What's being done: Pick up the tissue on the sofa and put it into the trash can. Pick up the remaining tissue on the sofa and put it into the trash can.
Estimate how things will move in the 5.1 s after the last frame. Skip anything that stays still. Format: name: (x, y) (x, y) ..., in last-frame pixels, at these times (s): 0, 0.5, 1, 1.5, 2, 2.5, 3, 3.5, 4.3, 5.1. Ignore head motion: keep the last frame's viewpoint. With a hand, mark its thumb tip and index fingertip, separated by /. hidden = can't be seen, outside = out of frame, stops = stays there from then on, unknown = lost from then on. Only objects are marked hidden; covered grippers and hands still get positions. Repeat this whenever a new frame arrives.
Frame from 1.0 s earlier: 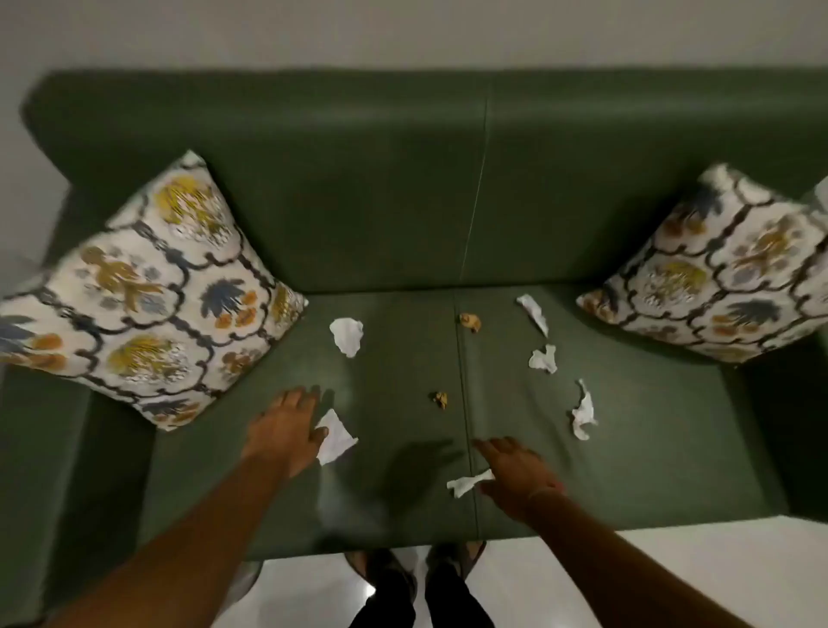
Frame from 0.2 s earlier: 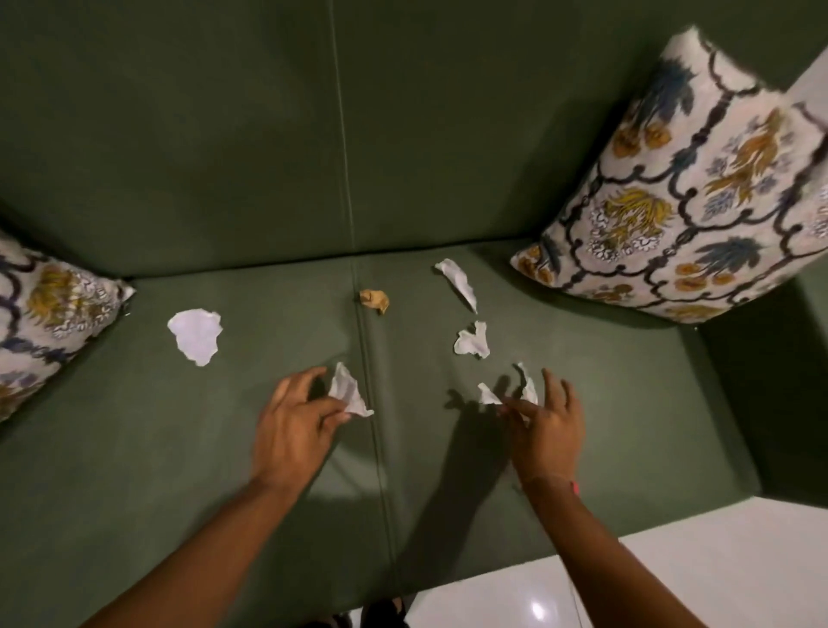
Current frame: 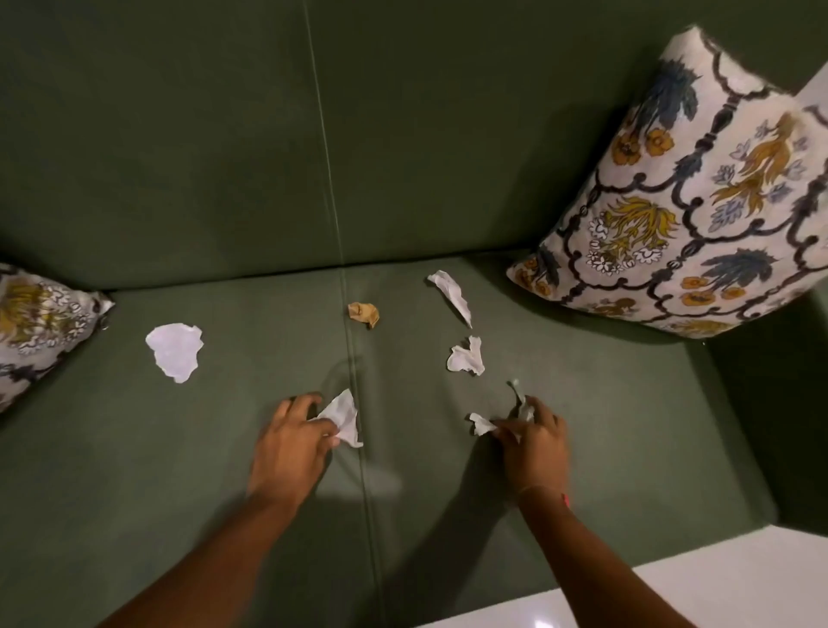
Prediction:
flat white tissue piece: (342, 418) (321, 400) (233, 470) outside outside hidden hidden hidden hidden hidden
small twisted white tissue: (481, 423) (470, 399) (390, 431) hidden hidden hidden hidden hidden hidden hidden
small crumpled white tissue: (466, 357) (465, 354) (385, 392) outside outside hidden hidden hidden hidden hidden
rounded white tissue piece: (175, 350) (175, 350) (175, 350) (175, 350) (175, 350) (175, 350) (175, 350) (180, 359) outside outside
narrow white tissue strip: (452, 295) (452, 295) (452, 295) (452, 295) (452, 295) (452, 295) (452, 295) (426, 284) (93, 554) outside
left hand: (330, 445)/(330, 439) (310, 430)/(314, 419) (225, 497)/(228, 487) outside outside outside (172, 397)/(168, 362) (175, 376)/(176, 362) outside outside
right hand: (499, 434)/(496, 424) (467, 365)/(490, 319) (386, 396)/(383, 398) outside outside outside (414, 330)/(426, 304) (434, 301)/(435, 297) (102, 583)/(95, 586) outside

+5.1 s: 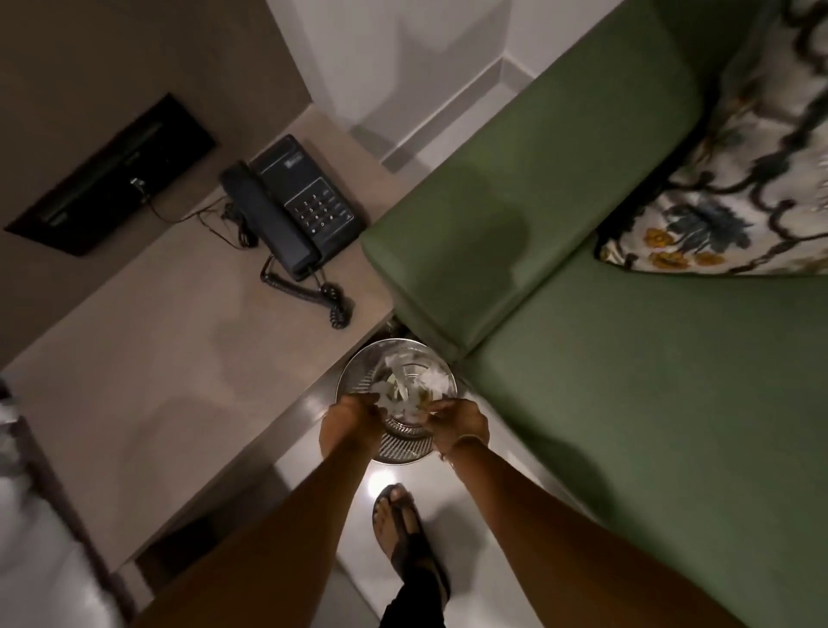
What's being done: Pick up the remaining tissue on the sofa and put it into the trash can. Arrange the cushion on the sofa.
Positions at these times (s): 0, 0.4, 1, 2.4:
floral patterned cushion: (737, 175) (737, 175) outside outside
left hand: (380, 406)/(376, 409) (612, 359)/(599, 310) outside/(815, 142) outside
right hand: (418, 416)/(422, 413) (796, 343)/(813, 301) outside unknown

